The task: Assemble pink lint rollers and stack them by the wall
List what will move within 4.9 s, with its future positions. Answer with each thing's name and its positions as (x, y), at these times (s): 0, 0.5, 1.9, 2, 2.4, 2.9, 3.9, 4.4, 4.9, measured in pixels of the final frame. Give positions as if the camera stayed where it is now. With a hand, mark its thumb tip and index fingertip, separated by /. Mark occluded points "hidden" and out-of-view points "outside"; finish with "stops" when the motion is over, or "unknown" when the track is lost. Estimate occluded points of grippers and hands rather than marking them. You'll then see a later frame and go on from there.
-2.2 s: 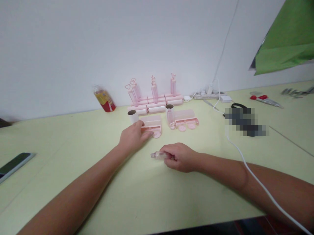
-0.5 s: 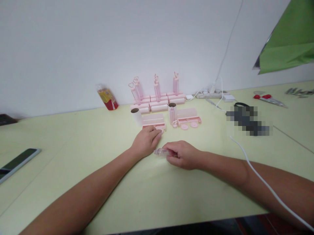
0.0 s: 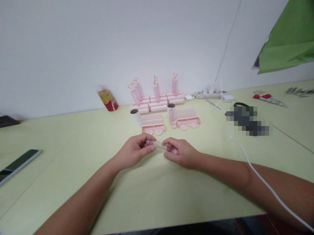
clear pink handle tube: (158, 145) (162, 151) (126, 131) (125, 130) (132, 123) (131, 121) (130, 123) stops
pink heart-loop handle cap: (171, 149) (167, 150) (170, 142) (169, 142) (169, 142) (168, 144) (137, 129) (138, 130) (139, 130)
left hand: (156, 148)/(156, 145) (167, 155)/(164, 152) (128, 136)/(130, 129) (126, 135)/(129, 128) (132, 125)/(128, 115) (136, 125)/(129, 112) (136, 129)/(136, 128) (139, 130)/(137, 134) (141, 134)/(141, 133)
right hand: (166, 154)/(163, 148) (166, 146)/(168, 150) (169, 141)/(170, 138) (169, 142)/(170, 137) (167, 143)/(169, 138) (166, 145)/(169, 144) (164, 151)/(162, 147) stops

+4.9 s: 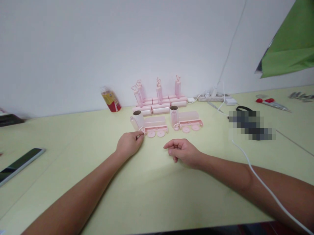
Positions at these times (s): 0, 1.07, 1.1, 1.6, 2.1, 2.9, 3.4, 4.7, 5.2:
pink lint roller with heart-loop handle: (160, 105) (160, 105) (160, 105) (160, 105) (153, 78) (157, 143) (156, 142) (152, 140) (167, 147)
translucent pink roller cover: hidden hidden hidden hidden (156, 91) (174, 142) (172, 142) (190, 133) (189, 137)
white adhesive paper roll: hidden hidden hidden hidden hidden hidden hidden (163, 144) (180, 150)
left hand: (144, 135)/(143, 134) (152, 85)/(150, 78) (156, 86)/(153, 78) (161, 89)/(158, 81) (144, 46)/(137, 29) (163, 150)/(163, 145) (162, 147)/(163, 141) (156, 145)/(157, 141) (171, 153)/(172, 148)
right hand: (167, 152)/(164, 150) (169, 152)/(165, 146) (169, 152)/(165, 146) (168, 152)/(164, 148) (167, 147)/(164, 140) (170, 154)/(172, 131) (171, 151)/(171, 133) (195, 137)/(187, 127) (173, 157)/(170, 146)

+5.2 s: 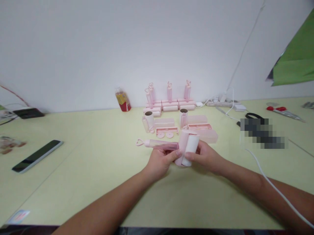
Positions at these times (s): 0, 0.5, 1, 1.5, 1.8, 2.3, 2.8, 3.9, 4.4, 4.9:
pink lint roller with heart-loop handle: (178, 146) (186, 137) (188, 144) (189, 144) (178, 149) (174, 171) (178, 172) (174, 175) (138, 166) (132, 157)
white adhesive paper roll: (191, 149) (199, 139) (201, 139) (203, 138) (191, 151) (184, 166) (187, 168) (192, 175) (188, 156) (182, 155)
round pink roll end cap: hidden hidden hidden hidden hidden hidden hidden hidden (183, 158) (171, 153)
left hand: (183, 152)/(184, 147) (161, 138)/(158, 130) (169, 152)/(171, 145) (172, 154)/(173, 151) (177, 154)/(177, 141) (181, 169)/(179, 168) (184, 172)/(178, 176) (198, 185)/(178, 181) (181, 156)/(170, 163) (170, 151)/(164, 157)
right hand: (185, 155)/(181, 146) (191, 141)/(190, 137) (195, 141)/(192, 135) (198, 141)/(193, 134) (186, 161)/(183, 146) (180, 177)/(175, 166) unknown

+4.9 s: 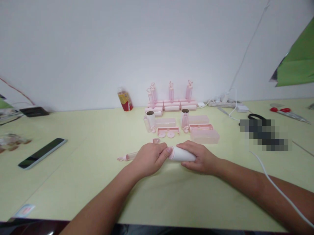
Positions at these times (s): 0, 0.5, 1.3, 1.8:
round pink roll end cap: (171, 153) (170, 153) (167, 148) (162, 145)
left hand: (171, 150)/(165, 156) (172, 153)/(173, 152) (166, 153)/(171, 147) (170, 148)/(168, 143)
right hand: (183, 164)/(176, 147) (183, 163)/(176, 147) (185, 161)/(183, 142) (184, 155)/(185, 146)

